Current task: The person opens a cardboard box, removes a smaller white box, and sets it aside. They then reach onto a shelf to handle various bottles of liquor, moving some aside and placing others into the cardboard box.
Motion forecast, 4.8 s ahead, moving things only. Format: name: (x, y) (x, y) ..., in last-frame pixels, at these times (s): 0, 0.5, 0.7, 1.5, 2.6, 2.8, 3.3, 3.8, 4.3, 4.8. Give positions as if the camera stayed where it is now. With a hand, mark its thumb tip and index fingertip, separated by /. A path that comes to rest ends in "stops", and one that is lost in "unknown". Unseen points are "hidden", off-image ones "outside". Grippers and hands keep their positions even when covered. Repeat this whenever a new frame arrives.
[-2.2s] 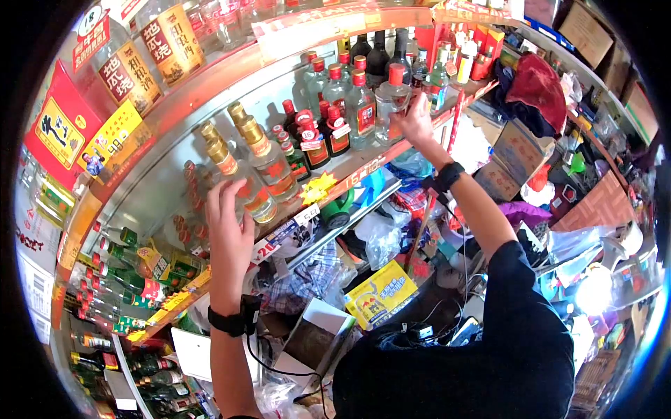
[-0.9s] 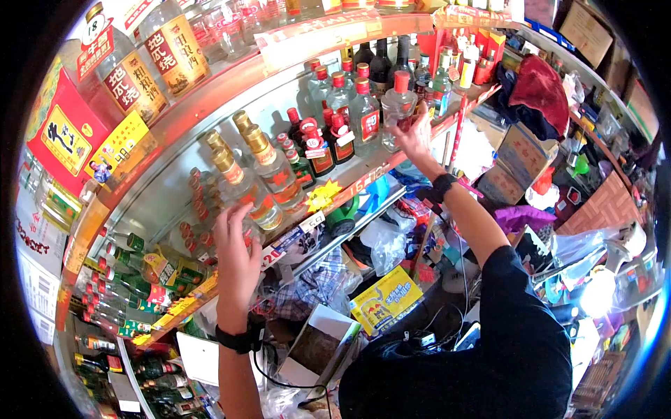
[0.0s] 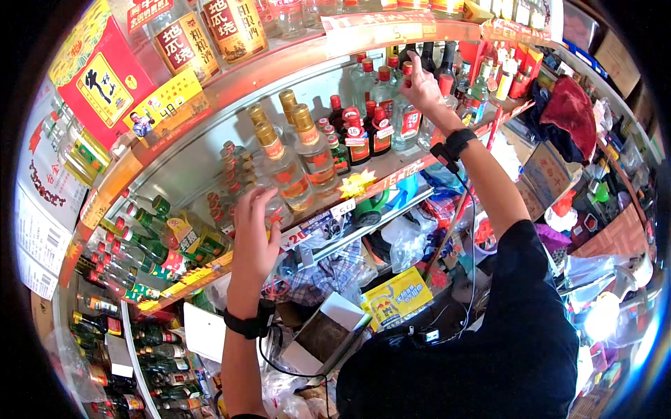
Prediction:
small clear flask with copper cap: hidden hidden hidden hidden (240, 225) (242, 222) (223, 229) (227, 232) stops
left hand: (271, 223)/(272, 191) (272, 227)/(274, 195) (273, 227)/(275, 193) (239, 272)/(240, 261) (244, 395)/(243, 388) (245, 402)/(243, 395) (248, 409)/(246, 402) (252, 410)/(250, 403) (257, 404)/(256, 397) (259, 405)/(258, 397)
right hand: (403, 82)/(409, 55) (397, 83)/(391, 67) (364, 106)/(356, 95) (339, 162)/(325, 143) (236, 217)/(227, 197) (237, 214)/(226, 194) (220, 228)/(210, 207) (221, 225)/(214, 203) (241, 202)/(234, 187) (244, 194)/(234, 183)

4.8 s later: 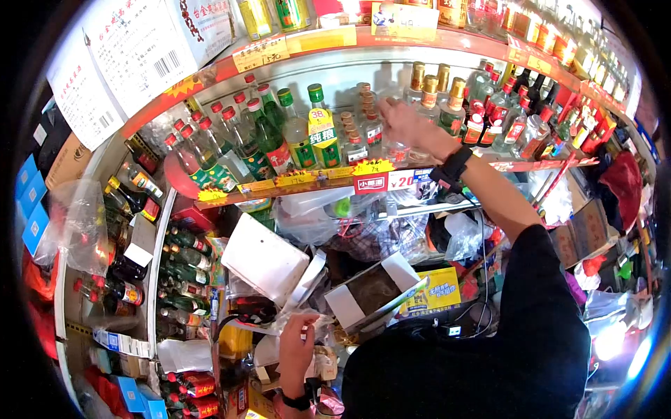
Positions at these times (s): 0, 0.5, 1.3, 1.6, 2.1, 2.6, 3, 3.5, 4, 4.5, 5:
left hand: (311, 327)/(314, 318) (306, 339)/(307, 330) (330, 245)/(338, 237) (348, 201)/(353, 195) (358, 150)/(360, 143) (358, 143)/(358, 134) (360, 151)/(360, 149) (352, 184)/(350, 183) (328, 198)/(326, 196) (330, 197)/(327, 196) (327, 202)/(325, 201)
right hand: (389, 122)/(384, 110) (382, 112)/(382, 105) (374, 109)/(371, 98) (371, 109)/(364, 97) (370, 117)/(367, 96) (365, 119)/(368, 94) (363, 101)/(367, 86) (372, 77)/(369, 67) (361, 92)/(361, 89) (362, 111)/(359, 96) (353, 104)/(356, 81)

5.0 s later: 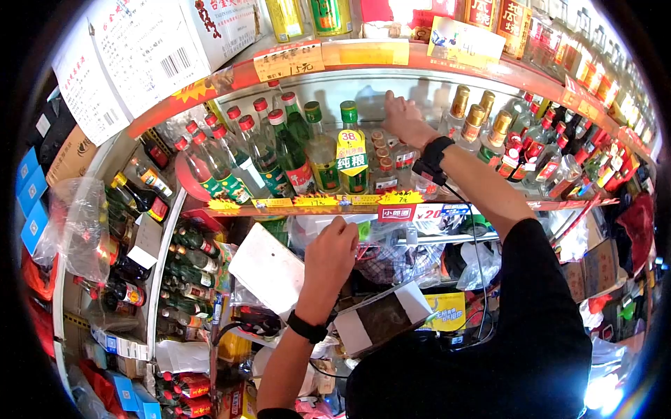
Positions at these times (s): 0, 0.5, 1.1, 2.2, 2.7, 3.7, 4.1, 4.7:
small clear flask with copper cap: (390, 113) (381, 110) (375, 121) (376, 133) stops
left hand: (351, 239)/(349, 238) (346, 243)/(344, 242) (345, 245)/(343, 245) (357, 244)/(355, 242) (356, 246)/(353, 245) (386, 220)/(386, 220) (404, 211)/(404, 210) (404, 251)/(408, 245)
right hand: (386, 123)/(391, 98) (377, 111)/(382, 99) (366, 126)/(372, 111) (397, 135)/(392, 118) (395, 130)/(396, 107) (426, 146)/(428, 132) (448, 179)/(449, 161) (460, 217)/(457, 206)

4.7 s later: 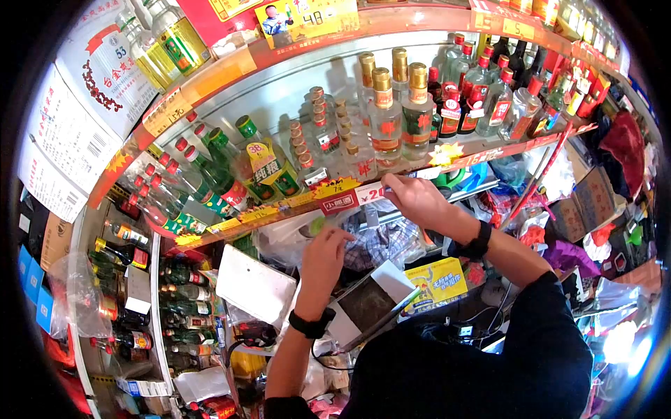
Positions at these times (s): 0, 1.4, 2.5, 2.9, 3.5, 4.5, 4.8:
left hand: (344, 242)/(346, 235) (330, 261)/(333, 255) (316, 272)/(320, 267) stops
right hand: (395, 192)/(388, 182) (335, 158)/(333, 135) (343, 132)/(335, 107) (334, 139)/(325, 107) (329, 113)/(323, 98) (328, 125)/(319, 112) (327, 103)/(322, 94)

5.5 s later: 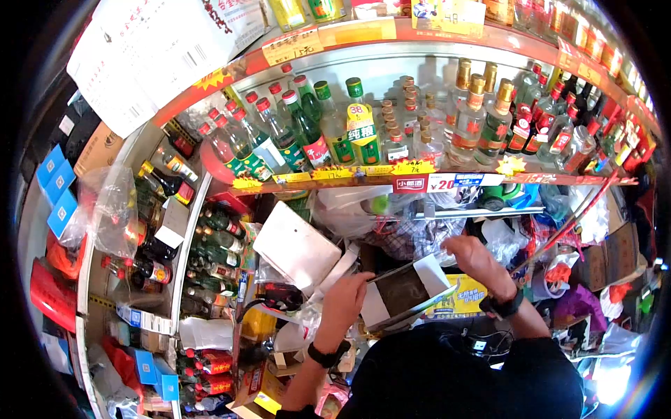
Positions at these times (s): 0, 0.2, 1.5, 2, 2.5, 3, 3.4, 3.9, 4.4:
left hand: (364, 283)/(370, 276) (355, 296)/(362, 291) (352, 283)/(350, 283) (357, 285)/(357, 292) (364, 294)/(371, 290) (373, 300)/(374, 296) (371, 302)/(373, 298) (345, 309)/(346, 305) (334, 316)/(334, 312)
right hand: (455, 252)/(446, 248) (461, 276)/(456, 275) (470, 298)/(468, 291) (473, 293)/(474, 287) (484, 301)/(478, 281) (487, 303)/(482, 285) (486, 296)/(480, 282) (517, 209)/(513, 194) (506, 102)/(520, 86)

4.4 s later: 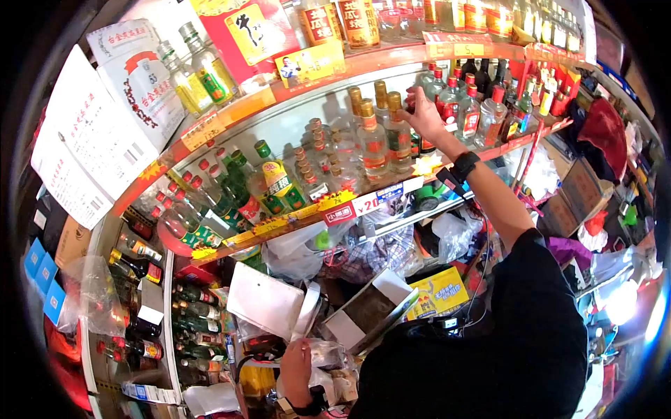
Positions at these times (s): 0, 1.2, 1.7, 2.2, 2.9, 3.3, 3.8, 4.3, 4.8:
left hand: (307, 347)/(307, 343) (316, 358)/(320, 354) (315, 356)/(319, 353) (219, 217)/(220, 206) (222, 168)/(206, 154) (220, 170)/(207, 151) (222, 172)/(213, 151) (253, 156)/(240, 139) (246, 162)/(236, 140)
right hand: (399, 112)/(408, 91) (382, 136)/(380, 108) (393, 264)/(386, 258) (433, 286)/(423, 277) (467, 306)/(463, 297) (459, 300)/(455, 295) (458, 297)/(453, 292) (456, 301)/(450, 290) (453, 301)/(447, 291)

